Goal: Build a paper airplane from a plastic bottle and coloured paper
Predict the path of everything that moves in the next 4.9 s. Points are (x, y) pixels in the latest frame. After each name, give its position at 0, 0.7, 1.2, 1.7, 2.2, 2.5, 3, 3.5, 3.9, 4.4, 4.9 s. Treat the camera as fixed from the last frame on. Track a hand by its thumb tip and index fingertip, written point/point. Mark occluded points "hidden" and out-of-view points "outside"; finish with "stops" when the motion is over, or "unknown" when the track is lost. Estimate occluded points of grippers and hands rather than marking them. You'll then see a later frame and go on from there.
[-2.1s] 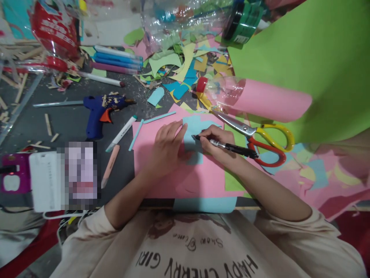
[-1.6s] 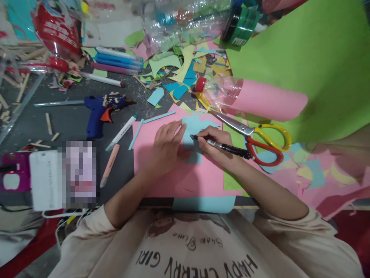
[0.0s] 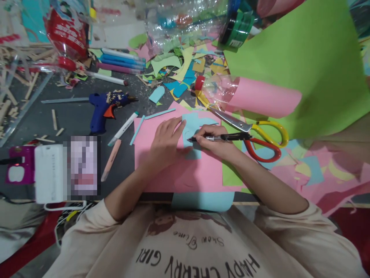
black pen: (220, 137) (221, 136) (231, 132) (227, 132) (233, 129) (220, 139) (220, 139) (219, 137) (221, 137) (230, 135) (232, 131)
right hand: (194, 138)/(195, 143) (197, 132)/(198, 137) (204, 124)/(210, 136) (202, 127)/(208, 137) (205, 127)/(213, 137) (194, 138)/(201, 146) (193, 138)/(200, 147) (194, 136)/(198, 144) (197, 136)/(205, 144) (201, 134)/(210, 142) (206, 129)/(213, 138)

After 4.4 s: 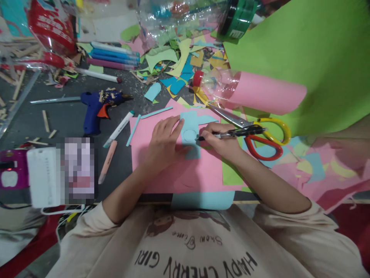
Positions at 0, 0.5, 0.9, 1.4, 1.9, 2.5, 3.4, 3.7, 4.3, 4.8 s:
black pen: (230, 134) (232, 130) (232, 130) (230, 132) (235, 131) (222, 141) (217, 142) stops
left hand: (189, 146)/(186, 121) (189, 145)/(185, 122) (190, 146)/(185, 121) (189, 146)/(185, 121) (182, 144)/(186, 126) (187, 142)/(185, 122) (185, 150)/(184, 121) (187, 151)/(185, 122) (188, 150)/(184, 122) (179, 141)/(185, 125)
right hand: (201, 133)/(209, 141) (205, 128)/(212, 138) (205, 128)/(212, 138) (201, 130)/(207, 140) (206, 119)/(202, 125) (192, 137)/(193, 142) (192, 140)/(195, 145) (193, 143)/(196, 148) (192, 144)/(195, 148) (194, 147)/(197, 152)

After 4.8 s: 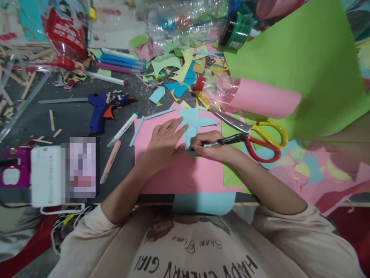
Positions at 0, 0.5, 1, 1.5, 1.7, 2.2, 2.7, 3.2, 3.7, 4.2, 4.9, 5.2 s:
black pen: (217, 143) (217, 140) (235, 132) (227, 135) (227, 135) (231, 134) (230, 136) (233, 135) (231, 137) (231, 138) (234, 133) (241, 127)
light blue paper piece: (192, 130) (191, 130) (190, 129) (188, 127) (188, 128) (188, 128) (188, 128) (189, 128) (186, 124) (186, 124) (186, 124) (196, 135)
left hand: (181, 143)/(187, 127) (183, 142)/(187, 126) (189, 145)/(186, 124) (189, 144)/(184, 123) (188, 144)/(184, 123) (186, 144)/(184, 123) (186, 144)/(184, 123) (185, 145)/(184, 123) (187, 140)/(180, 118) (190, 142)/(180, 118) (188, 141)/(180, 118) (188, 152)/(197, 138)
right hand: (196, 148)/(199, 152) (194, 147)/(205, 152) (204, 129)/(205, 136) (199, 134)/(197, 136) (198, 134)/(198, 138) (202, 135)/(205, 140) (202, 136)/(205, 141) (204, 136)/(207, 141) (202, 135)/(203, 141) (203, 140)/(206, 146) (203, 134)/(205, 139) (210, 120)/(212, 127)

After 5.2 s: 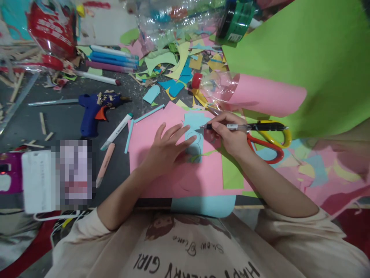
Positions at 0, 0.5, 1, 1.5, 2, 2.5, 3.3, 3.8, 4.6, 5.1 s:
black pen: (241, 127) (232, 133) (225, 136) (222, 135) (220, 132) (220, 131) (222, 129) (235, 126) (232, 137) (234, 136)
left hand: (186, 153)/(195, 138) (188, 159)/(195, 147) (188, 160)/(195, 145) (189, 161)/(195, 146) (189, 160)/(194, 146) (189, 160)/(194, 146) (188, 160)/(195, 145) (189, 159)/(195, 146) (187, 156)/(196, 144) (187, 156)/(195, 145)
right hand: (207, 121)/(210, 128) (199, 134)/(201, 137) (196, 138)/(197, 141) (194, 136)/(196, 140) (194, 133)/(192, 135) (193, 129)/(191, 130) (196, 124)/(195, 124) (201, 125)/(204, 130) (199, 138)/(203, 140) (202, 134)/(206, 138)

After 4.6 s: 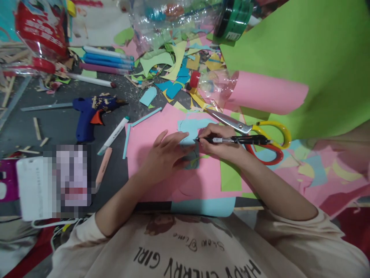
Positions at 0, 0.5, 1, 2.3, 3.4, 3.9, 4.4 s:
black pen: (231, 140) (233, 138) (233, 137) (227, 135) (232, 134) (235, 133) (228, 143)
left hand: (186, 158)/(194, 147) (186, 158)/(194, 147) (185, 158)/(194, 147) (193, 169)/(196, 146) stops
right hand: (197, 141)/(202, 143) (201, 137)/(204, 141) (201, 135)/(205, 139) (197, 131)/(197, 133) (202, 131)/(206, 136) (203, 135)/(210, 139) (201, 128)/(196, 128)

